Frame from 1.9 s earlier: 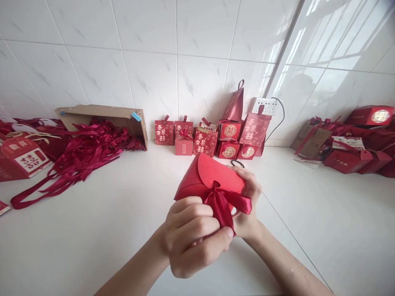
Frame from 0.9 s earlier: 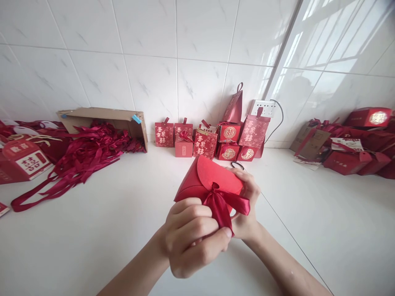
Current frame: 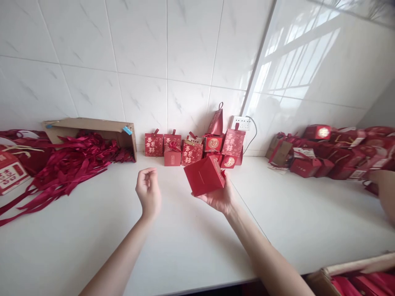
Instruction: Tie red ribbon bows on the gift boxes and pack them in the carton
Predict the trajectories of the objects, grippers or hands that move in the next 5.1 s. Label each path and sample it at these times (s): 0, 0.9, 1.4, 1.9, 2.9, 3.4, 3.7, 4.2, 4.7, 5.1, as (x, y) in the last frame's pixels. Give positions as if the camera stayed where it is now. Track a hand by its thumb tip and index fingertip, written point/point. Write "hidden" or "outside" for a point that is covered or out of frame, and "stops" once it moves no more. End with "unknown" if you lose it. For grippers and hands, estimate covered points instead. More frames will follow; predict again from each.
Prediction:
plain red gift box with rounded flaps and bow: (204, 176) hidden hidden outside hidden hidden hidden hidden hidden hidden
red gift box with white double-happiness label and ribbon: (172, 156) (172, 156) (172, 156) (172, 156) (172, 156) (167, 158) (179, 181) (186, 188) (194, 184) (184, 192)

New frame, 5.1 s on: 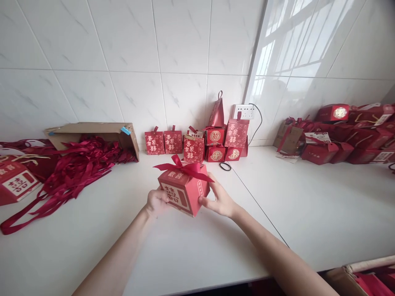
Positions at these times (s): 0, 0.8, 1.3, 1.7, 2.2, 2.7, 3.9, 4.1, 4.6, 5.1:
red gift box with white double-happiness label and ribbon: (184, 189) (197, 184) (194, 186) (191, 184) (190, 185) stops
left hand: (170, 196)/(181, 186) (188, 200)/(186, 166) (191, 185)/(184, 171) (193, 185)/(183, 174) (195, 187)/(182, 174) (196, 189)/(182, 174) (194, 186)/(182, 174) stops
right hand: (197, 197)/(195, 173) (209, 177)/(203, 167) (204, 176)/(199, 170) (189, 211)/(185, 200) (183, 207)/(178, 203) (187, 208)/(181, 215) (181, 216)/(177, 220) (179, 220)/(175, 224) (205, 178)/(213, 189) (207, 207)/(216, 210)

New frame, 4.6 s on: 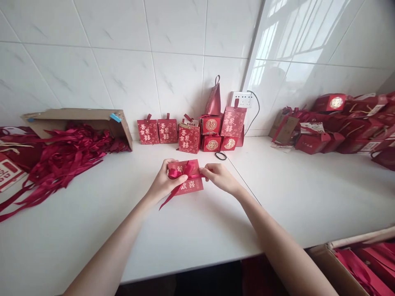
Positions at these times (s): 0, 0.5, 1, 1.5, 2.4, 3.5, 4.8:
left hand: (187, 176)/(177, 164) (187, 175)/(177, 164) (186, 172)/(180, 166) (176, 167)/(174, 172) (173, 165)/(169, 176) (177, 171)/(170, 182) (185, 171)/(186, 173)
right hand: (199, 166)/(207, 178) (200, 194)/(209, 197) (195, 170)/(200, 173) (192, 170)/(200, 173) (198, 166)/(202, 171) (191, 182)/(193, 183) (194, 182)/(191, 184)

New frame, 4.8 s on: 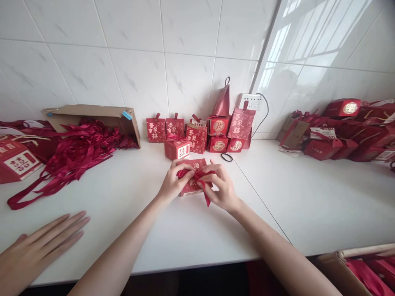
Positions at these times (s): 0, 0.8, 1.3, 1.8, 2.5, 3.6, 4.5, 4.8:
red gift box with white double-happiness label and ribbon: (194, 178) (199, 193) (217, 219) (218, 215) (219, 228) (209, 239) (217, 254) (216, 253)
left hand: (194, 170)/(194, 172) (203, 179)/(205, 178) (194, 172)/(194, 173) (176, 157)/(180, 143) (209, 198)/(186, 202) (173, 194)/(160, 192) (207, 229)/(189, 250) (208, 228)/(191, 248)
right hand: (203, 181)/(199, 182) (257, 129)/(259, 144) (268, 119)/(270, 135) (284, 120)/(284, 133) (307, 112)/(299, 126) (272, 189)/(263, 208) (237, 226)/(239, 230) (231, 238)/(235, 237)

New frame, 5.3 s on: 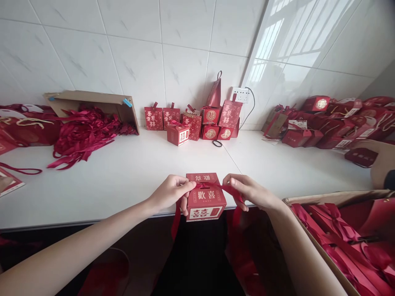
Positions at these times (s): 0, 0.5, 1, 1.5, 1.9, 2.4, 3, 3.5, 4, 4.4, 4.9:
left hand: (197, 183)/(189, 196) (197, 184)/(186, 197) (194, 185)/(177, 197) (197, 178)/(186, 189) (206, 181)/(201, 177) (200, 175)/(192, 181) (201, 173)/(194, 183) (203, 173)/(195, 184) (189, 183)/(190, 180) (192, 178)/(190, 184) (205, 165)/(204, 170)
right hand: (225, 180)/(229, 193) (222, 188)/(225, 192) (222, 191)/(230, 196) (207, 177)/(202, 180) (209, 171)/(207, 178) (243, 205)/(249, 214) (207, 183)/(211, 186) (203, 179)/(203, 179) (201, 177)/(203, 180) (200, 178)/(202, 181) (202, 180)/(198, 185)

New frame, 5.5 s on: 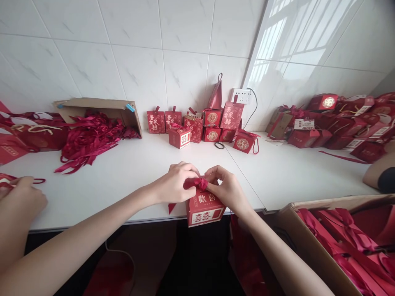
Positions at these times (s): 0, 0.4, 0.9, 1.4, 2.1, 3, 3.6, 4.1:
left hand: (197, 187)/(199, 188) (200, 184)/(203, 185) (203, 184)/(204, 187) (204, 174)/(203, 188) (198, 172)/(201, 183) (197, 183)/(194, 188) (199, 196)/(203, 183) (195, 200)/(189, 202)
right hand: (199, 182)/(205, 178) (202, 180)/(205, 181) (204, 181)/(205, 181) (208, 181)/(209, 181) (212, 183)/(209, 185) (214, 188)/(208, 188) (216, 209)/(210, 201) unknown

